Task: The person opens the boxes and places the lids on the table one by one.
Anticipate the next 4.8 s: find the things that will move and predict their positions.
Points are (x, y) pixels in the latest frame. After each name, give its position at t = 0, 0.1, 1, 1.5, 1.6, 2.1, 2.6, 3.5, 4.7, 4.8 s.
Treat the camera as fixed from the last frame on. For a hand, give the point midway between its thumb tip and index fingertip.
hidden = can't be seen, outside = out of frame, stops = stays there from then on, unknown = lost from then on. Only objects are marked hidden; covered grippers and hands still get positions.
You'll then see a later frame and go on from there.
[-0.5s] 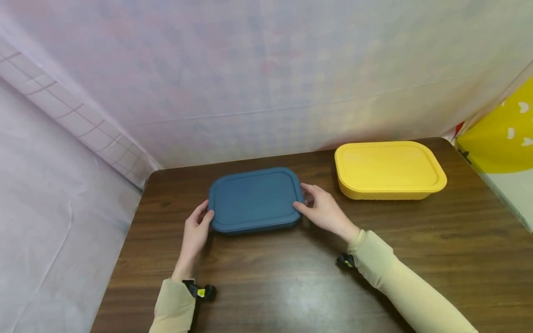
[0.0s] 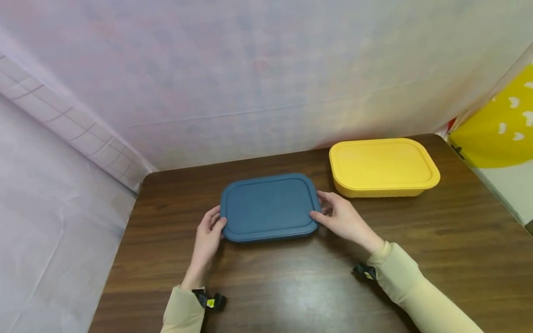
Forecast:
blue plastic box: (271, 237) (273, 238) (282, 244) (283, 245) (283, 245) (285, 249) (284, 254) stops
blue plastic lid: (270, 207) (272, 210) (282, 216) (282, 216) (283, 216) (285, 220) stops
left hand: (232, 210) (234, 211) (241, 215) (242, 215) (242, 215) (243, 216) (244, 214) (242, 212) stops
right hand: (321, 200) (323, 202) (332, 206) (334, 203) (334, 204) (334, 202) (329, 199) stops

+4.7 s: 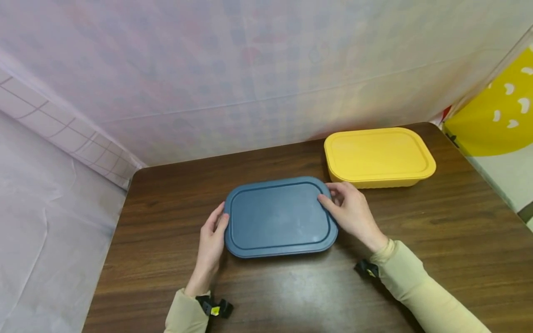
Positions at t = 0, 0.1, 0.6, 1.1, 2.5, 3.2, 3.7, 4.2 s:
blue plastic box: (281, 249) (281, 249) (281, 249) (281, 252) (273, 236) (271, 234) (272, 230) (274, 227)
blue plastic lid: (280, 216) (280, 216) (280, 216) (285, 211) (307, 191) (311, 187) (318, 182) (325, 177)
right hand: (328, 191) (328, 190) (329, 191) (333, 187) (360, 175) (366, 171) (373, 168) (381, 165)

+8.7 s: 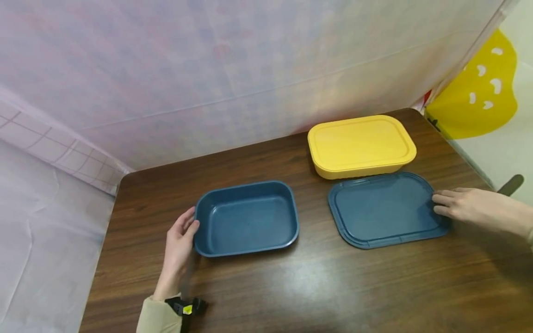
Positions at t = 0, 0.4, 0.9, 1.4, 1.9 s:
blue plastic box: (247, 219) (248, 214) (248, 191) (249, 178) (254, 173)
blue plastic lid: (389, 209) (399, 207) stops
left hand: (206, 213) (207, 207) (209, 191) (212, 180) (221, 161)
right hand: (448, 212) (458, 213) (451, 205) (435, 181) (420, 153)

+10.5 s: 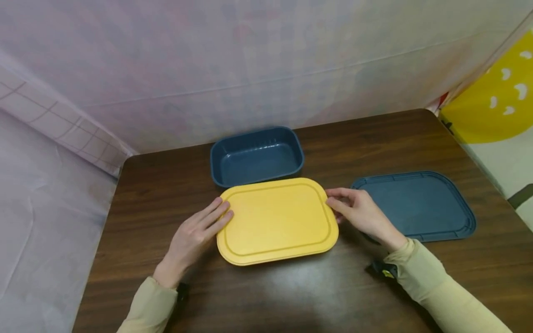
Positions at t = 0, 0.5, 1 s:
yellow plastic box: (280, 256) (278, 259) (275, 245)
yellow plastic lid: (277, 221) (275, 221) (257, 212)
left hand: (235, 216) (233, 213) (217, 212)

